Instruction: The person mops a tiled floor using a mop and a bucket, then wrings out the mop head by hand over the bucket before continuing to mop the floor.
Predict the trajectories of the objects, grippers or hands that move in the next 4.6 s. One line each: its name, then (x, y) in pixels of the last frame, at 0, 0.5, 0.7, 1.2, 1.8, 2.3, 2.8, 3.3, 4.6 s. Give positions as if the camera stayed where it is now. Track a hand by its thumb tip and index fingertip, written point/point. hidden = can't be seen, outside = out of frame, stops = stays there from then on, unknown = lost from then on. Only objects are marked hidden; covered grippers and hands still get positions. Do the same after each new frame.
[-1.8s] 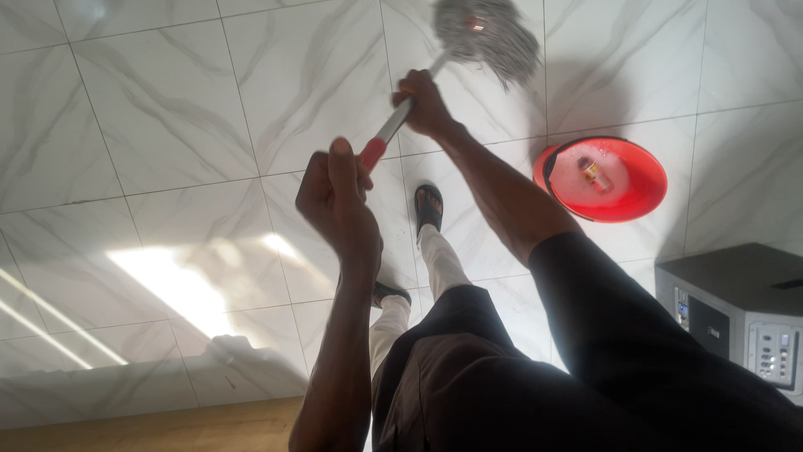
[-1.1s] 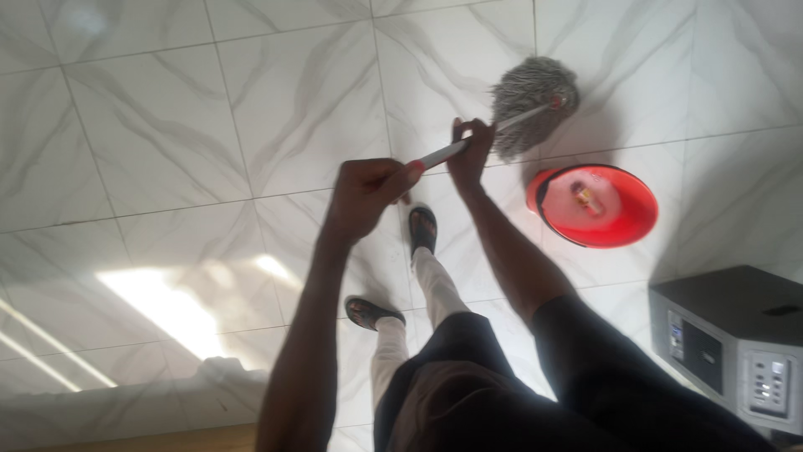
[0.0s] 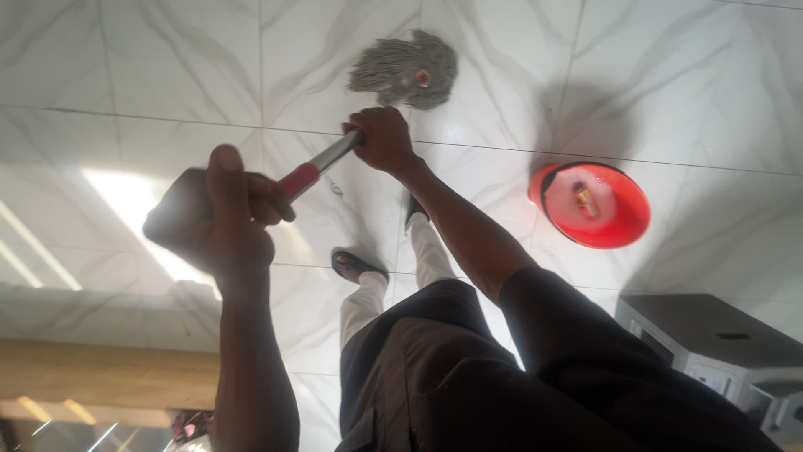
string mop with red grip: (354, 138) (398, 209) (293, 230) (227, 300) (312, 250) (55, 275) (161, 345) (182, 341) (132, 422)
left hand: (223, 145)/(257, 186) (279, 225)/(286, 259) (137, 310)/(169, 339) (71, 395)/(102, 413) (152, 248)/(172, 265) outside outside (7, 385)/(40, 387) outside
right hand: (347, 131)/(353, 136) (397, 187)/(401, 189) (304, 197)/(305, 196) (248, 251)/(264, 250) (323, 220)/(336, 228) (106, 255)/(124, 246) (209, 297)/(220, 290) (213, 300)/(216, 298) (172, 361)/(184, 360)

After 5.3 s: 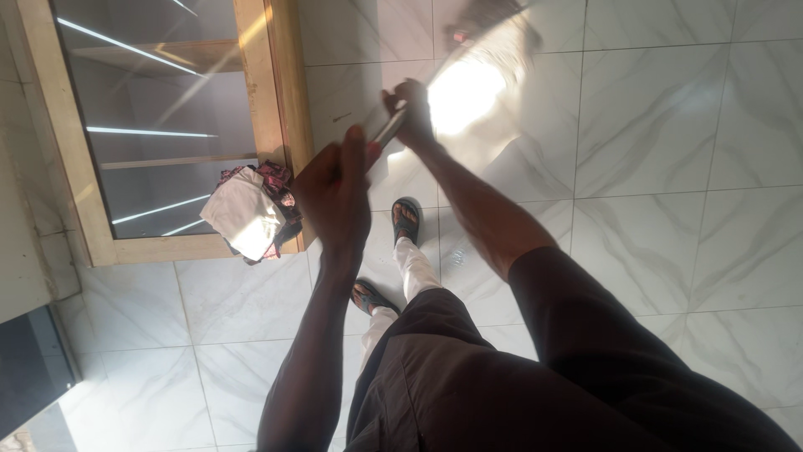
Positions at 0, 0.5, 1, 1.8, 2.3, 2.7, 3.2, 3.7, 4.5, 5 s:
string mop with red grip: (406, 108) (336, 150) (398, 224) (319, 320) (377, 326) (299, 391) outside (296, 335) (460, 304) (398, 303)
left hand: (354, 133)/(363, 180) (187, 199)/(224, 248) (277, 233)/(290, 263) (162, 415)/(196, 428) (265, 382)/(276, 406) outside outside outside (356, 331)/(377, 327) (371, 408)/(379, 413)
right hand: (384, 94)/(394, 98) (311, 166)/(316, 165) (389, 212)/(397, 216) (327, 288)/(329, 284) (372, 289)/(379, 293) (289, 341)/(303, 337) (265, 408)/(267, 410) (298, 313)/(294, 312) (437, 265)/(449, 270) (371, 253)/(383, 263)

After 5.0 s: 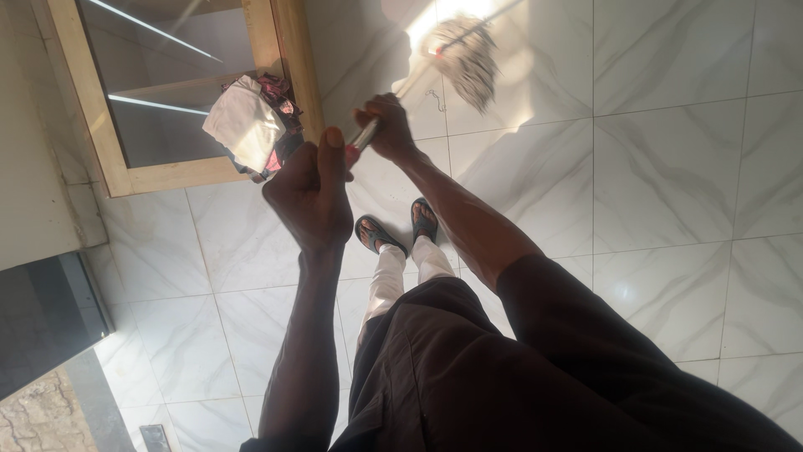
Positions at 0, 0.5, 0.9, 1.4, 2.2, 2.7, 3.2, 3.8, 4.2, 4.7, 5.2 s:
string mop with red grip: (380, 117) (402, 165) (447, 189) (370, 130) (459, 161) (473, 264) (351, 300) (545, 388) outside outside outside
left hand: (332, 135)/(348, 169) (283, 119)/(300, 159) (379, 122)/(380, 164) (336, 166)/(345, 210) (369, 161)/(380, 193) (426, 245)/(412, 273) (278, 369)/(286, 390) (538, 437)/outside outside outside outside
right hand: (360, 109)/(375, 122) (383, 168)/(396, 169) (428, 175)/(434, 186) (350, 127)/(355, 125) (429, 153)/(437, 155) (451, 230)/(455, 239) (334, 250)/(334, 247) (514, 329)/(514, 331) (595, 385)/(591, 391) (633, 398)/(635, 402) outside

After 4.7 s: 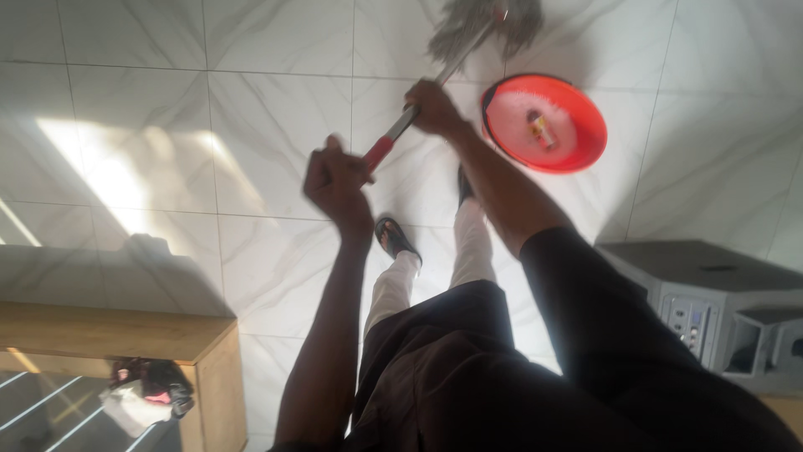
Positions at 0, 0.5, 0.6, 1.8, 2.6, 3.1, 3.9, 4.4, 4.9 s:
string mop with red grip: (424, 100) (565, 4) outside outside outside (399, 130) (485, 283) (523, 394) (477, 451)
left hand: (328, 145)/(346, 173) outside outside outside outside (380, 47)/(366, 113) (412, 285)/(410, 310) outside outside
right hand: (408, 110)/(412, 110) (517, 29)/(523, 41) (537, 4)/(545, 18) outside outside (361, 110)/(370, 109) (458, 257)/(462, 257) (490, 317)/(503, 323) (437, 337)/(457, 342)

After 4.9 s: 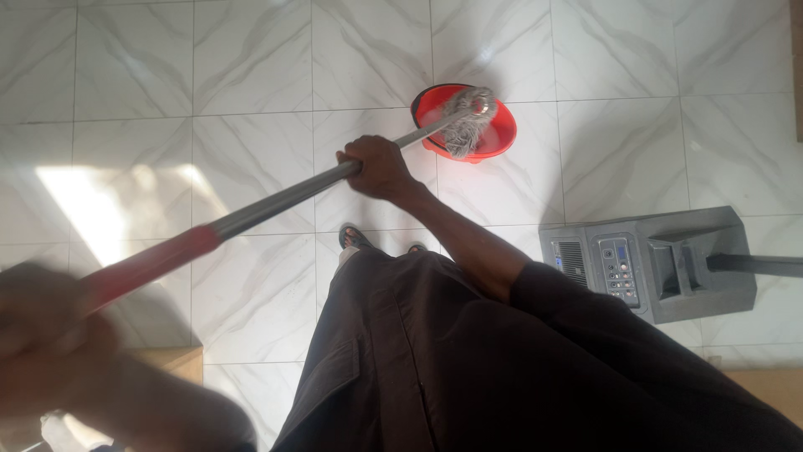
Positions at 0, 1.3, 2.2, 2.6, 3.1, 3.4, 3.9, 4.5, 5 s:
string mop with red grip: (351, 167) (424, 217) (455, 440) outside outside outside outside outside outside
red plastic bucket: (464, 123) (497, 227) (494, 403) outside outside outside outside outside outside
left hand: (36, 217)/(76, 257) (361, 92)/(348, 122) (456, 402)/(448, 415) outside outside outside outside outside outside
right hand: (341, 156)/(359, 164) (420, 209)/(427, 208) (443, 400)/(446, 398) outside outside outside outside outside outside

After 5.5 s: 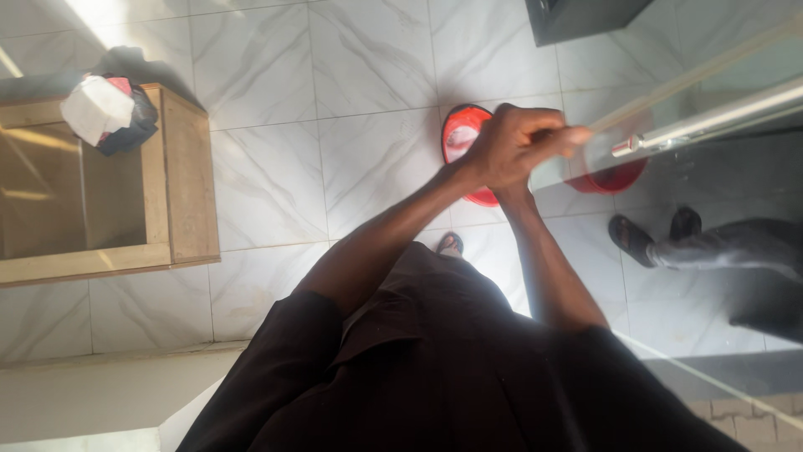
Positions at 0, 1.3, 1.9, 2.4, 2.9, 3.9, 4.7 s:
string mop with red grip: (499, 153) (550, 68) (535, 99) (551, 95) (575, 111) (457, 221) (467, 177)
left hand: (577, 140)/(563, 153) outside/(610, 34) outside/(611, 24) outside/(629, 31) (670, 58)/(634, 98) (454, 251)/(452, 247) (467, 187)/(468, 191)
right hand: (490, 129)/(494, 113) (497, 84)/(497, 73) (509, 49)/(522, 27) (524, 56)/(537, 27) (575, 102)/(588, 102) (530, 172)/(530, 171) (476, 165)/(472, 174)

